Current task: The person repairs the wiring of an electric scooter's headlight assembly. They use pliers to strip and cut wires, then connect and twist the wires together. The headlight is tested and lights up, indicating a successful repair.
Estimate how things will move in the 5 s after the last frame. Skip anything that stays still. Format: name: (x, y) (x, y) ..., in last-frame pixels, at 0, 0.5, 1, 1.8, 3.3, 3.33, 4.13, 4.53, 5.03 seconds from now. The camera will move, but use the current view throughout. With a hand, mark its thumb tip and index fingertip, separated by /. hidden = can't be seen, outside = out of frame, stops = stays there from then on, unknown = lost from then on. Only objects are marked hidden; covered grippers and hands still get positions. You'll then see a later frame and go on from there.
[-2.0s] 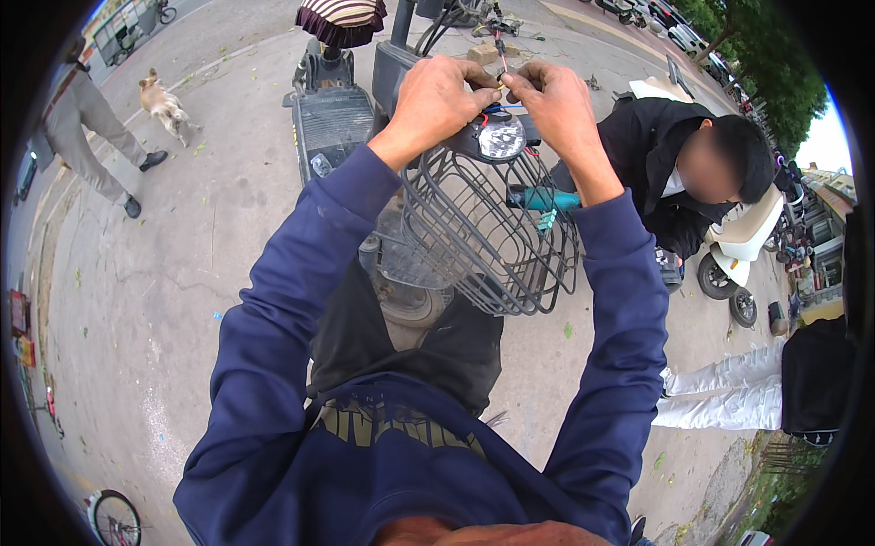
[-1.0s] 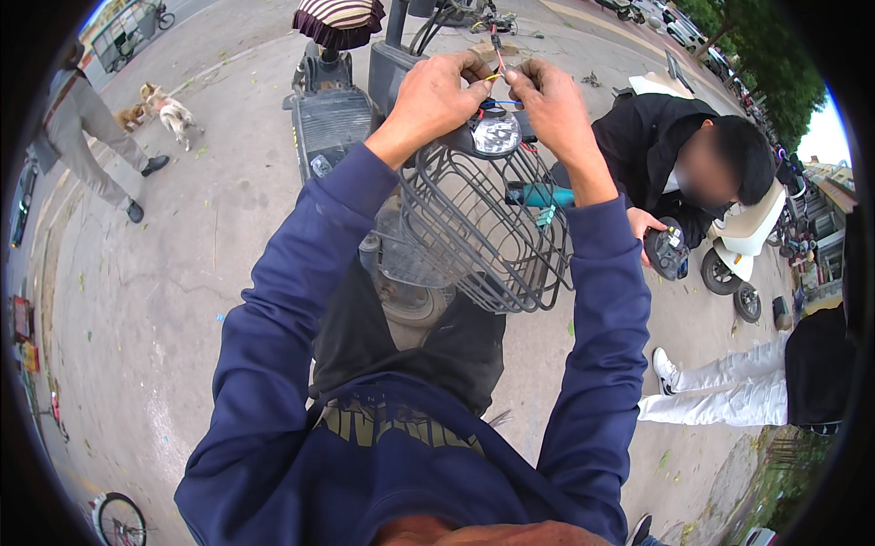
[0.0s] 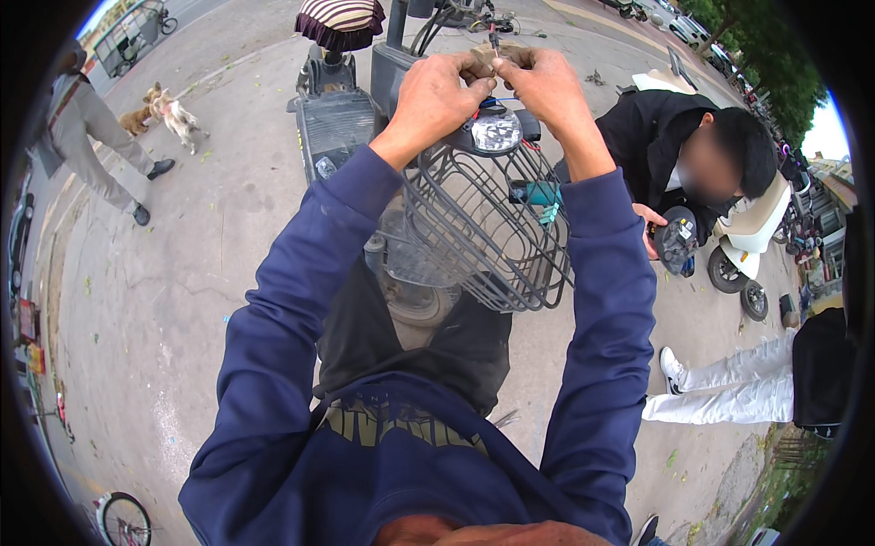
left hand: (493, 83)/(479, 76) (491, 81)/(477, 74) (493, 88)/(482, 83) (488, 79)/(478, 74) (489, 84)/(479, 77) (489, 84)/(480, 77) (488, 85)/(484, 74) (487, 88)/(488, 70) (492, 89)/(494, 65)
right hand: (490, 59)/(503, 71) (494, 73)/(501, 76) (514, 52)/(515, 60) (534, 79)/(535, 85) (504, 77)/(496, 82) (506, 75)/(496, 83) (500, 84)/(498, 89) (520, 79)/(517, 74) (502, 80)/(499, 83)

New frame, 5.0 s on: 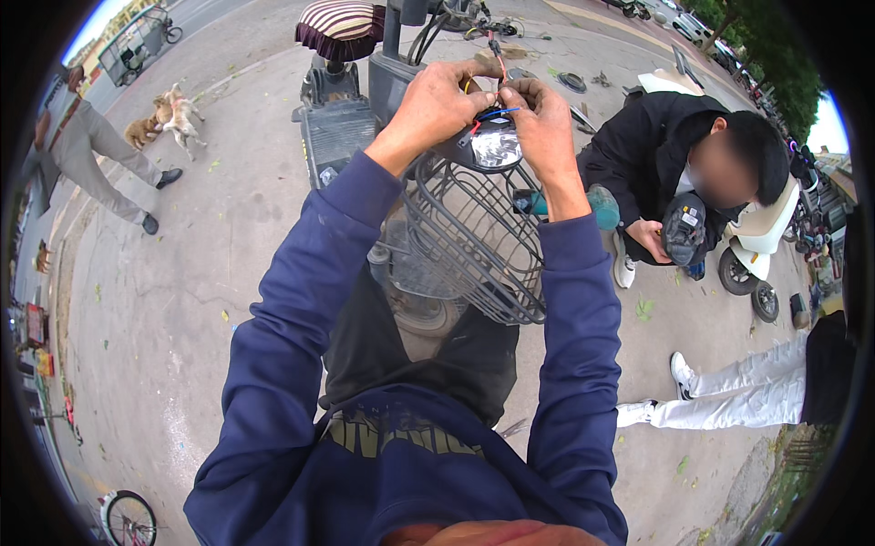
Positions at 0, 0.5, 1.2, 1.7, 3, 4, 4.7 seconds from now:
left hand: (493, 97)/(494, 72) (491, 100)/(494, 71) (495, 103)/(485, 100) (501, 91)/(497, 92) (503, 86)/(494, 89) (499, 85)/(483, 85) (496, 78)/(495, 64)
right hand: (503, 88)/(501, 90) (495, 78)/(493, 83) (521, 73)/(519, 72) (524, 72)/(520, 72) (505, 79)/(502, 79) (501, 78)/(500, 80) (504, 78)/(510, 76)

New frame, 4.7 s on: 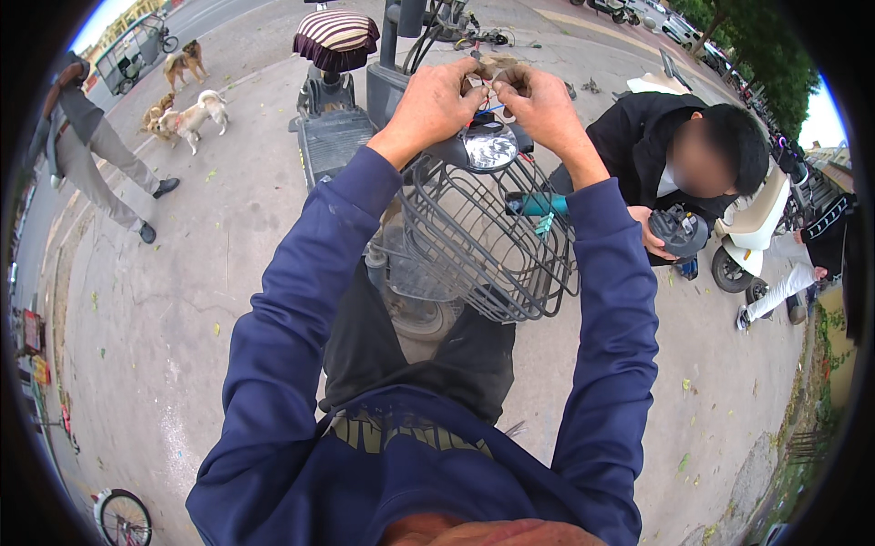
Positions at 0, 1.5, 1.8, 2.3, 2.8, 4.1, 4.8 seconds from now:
bundle of thin coloured wires: (489, 93) (482, 92) (485, 92) (481, 89) (484, 92) (469, 94) (462, 88)
left hand: (487, 87)/(486, 73) (482, 89)/(483, 86) (483, 89)/(483, 86) (482, 89)/(482, 89) (486, 89)/(487, 90) (473, 89)/(475, 88) (463, 87)/(467, 86)
right hand: (495, 87)/(500, 85) (509, 79)/(506, 63) (501, 92)/(500, 82) (509, 98)/(494, 79) (518, 86)/(525, 80) (486, 87)/(484, 107) (478, 88)/(480, 102)

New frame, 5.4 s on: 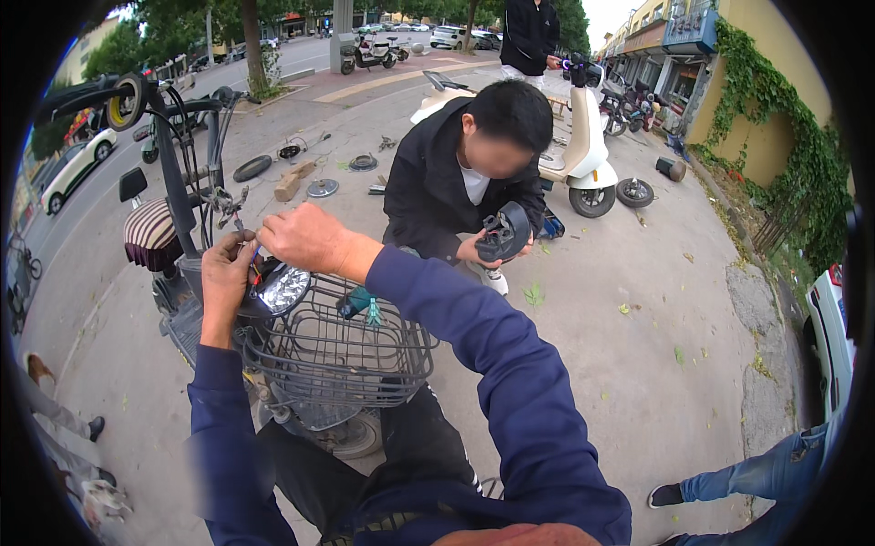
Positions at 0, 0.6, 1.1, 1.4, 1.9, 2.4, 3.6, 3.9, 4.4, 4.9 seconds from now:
bundle of thin coloured wires: (254, 244) (269, 234) (265, 239) (264, 242) stops
left hand: (253, 240)/(255, 237) (267, 235)/(267, 232) (261, 246)/(247, 223) (260, 246)/(247, 229) (254, 244)/(250, 228) (252, 242)/(243, 220) (247, 242)/(244, 242) (245, 236)/(248, 238) (253, 239)/(251, 248) (246, 237)/(255, 247)
right hand: (273, 243)/(276, 237) (277, 236)/(273, 229) (272, 222)/(274, 215) (273, 245)/(272, 238) (266, 241)/(267, 236) (262, 241)/(260, 234) (258, 246)/(262, 244) (255, 239)/(256, 238) stops

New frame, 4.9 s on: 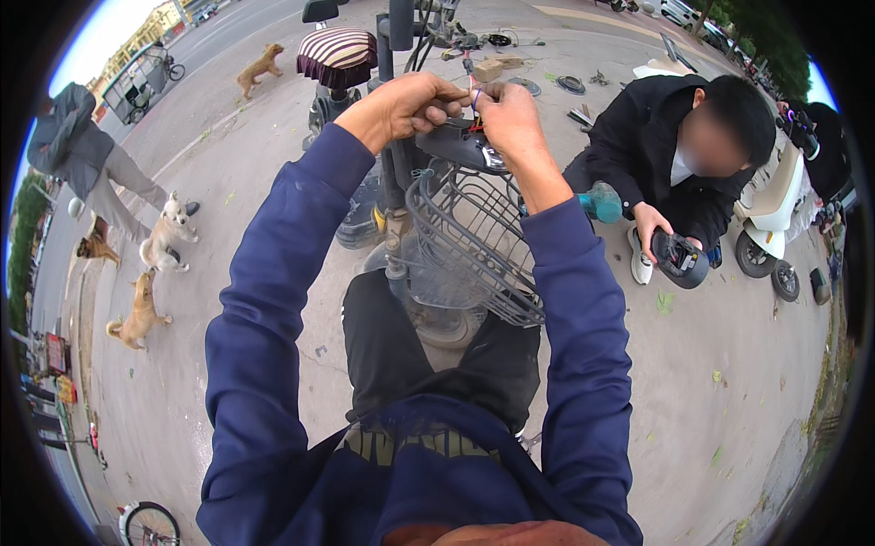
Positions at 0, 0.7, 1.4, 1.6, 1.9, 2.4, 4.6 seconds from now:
left hand: (465, 88)/(470, 102) (454, 100)/(463, 85) (454, 89)/(456, 99) (453, 93)/(450, 90) (444, 100)/(455, 90) (458, 89)/(455, 102) (455, 101)/(457, 95)

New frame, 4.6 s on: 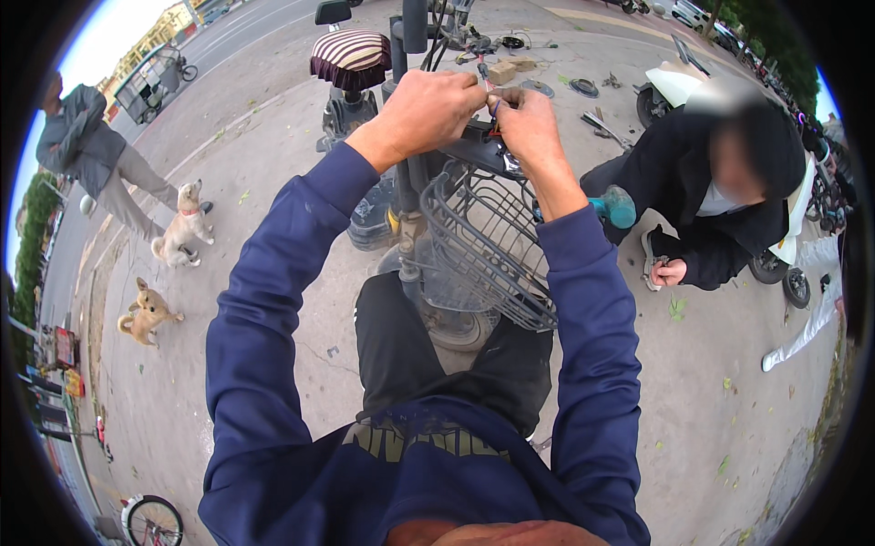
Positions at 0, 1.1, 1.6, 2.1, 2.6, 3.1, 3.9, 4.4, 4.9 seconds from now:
black headlight assembly with display: (485, 149) (485, 149) (497, 145) (470, 88) (478, 99) (467, 103) (438, 121) (439, 121) (475, 106)
bundle of thin coloured wires: (489, 98) (498, 108) (477, 85) stops
left hand: (471, 103)/(473, 97) (477, 101)/(467, 98) (477, 168)/(477, 119) (425, 68)/(449, 65) (430, 76)/(466, 75) (393, 85)/(448, 75) (402, 95)/(432, 86) (407, 96)/(434, 85) (408, 82)/(454, 76)
right hand: (489, 98)/(490, 100) (503, 97)/(495, 94) (538, 124)/(524, 132) (498, 141)/(504, 130) (514, 169)/(521, 149) (513, 177)/(520, 153) (481, 197)/(495, 178) (498, 180)/(493, 179) (518, 168)/(517, 156)

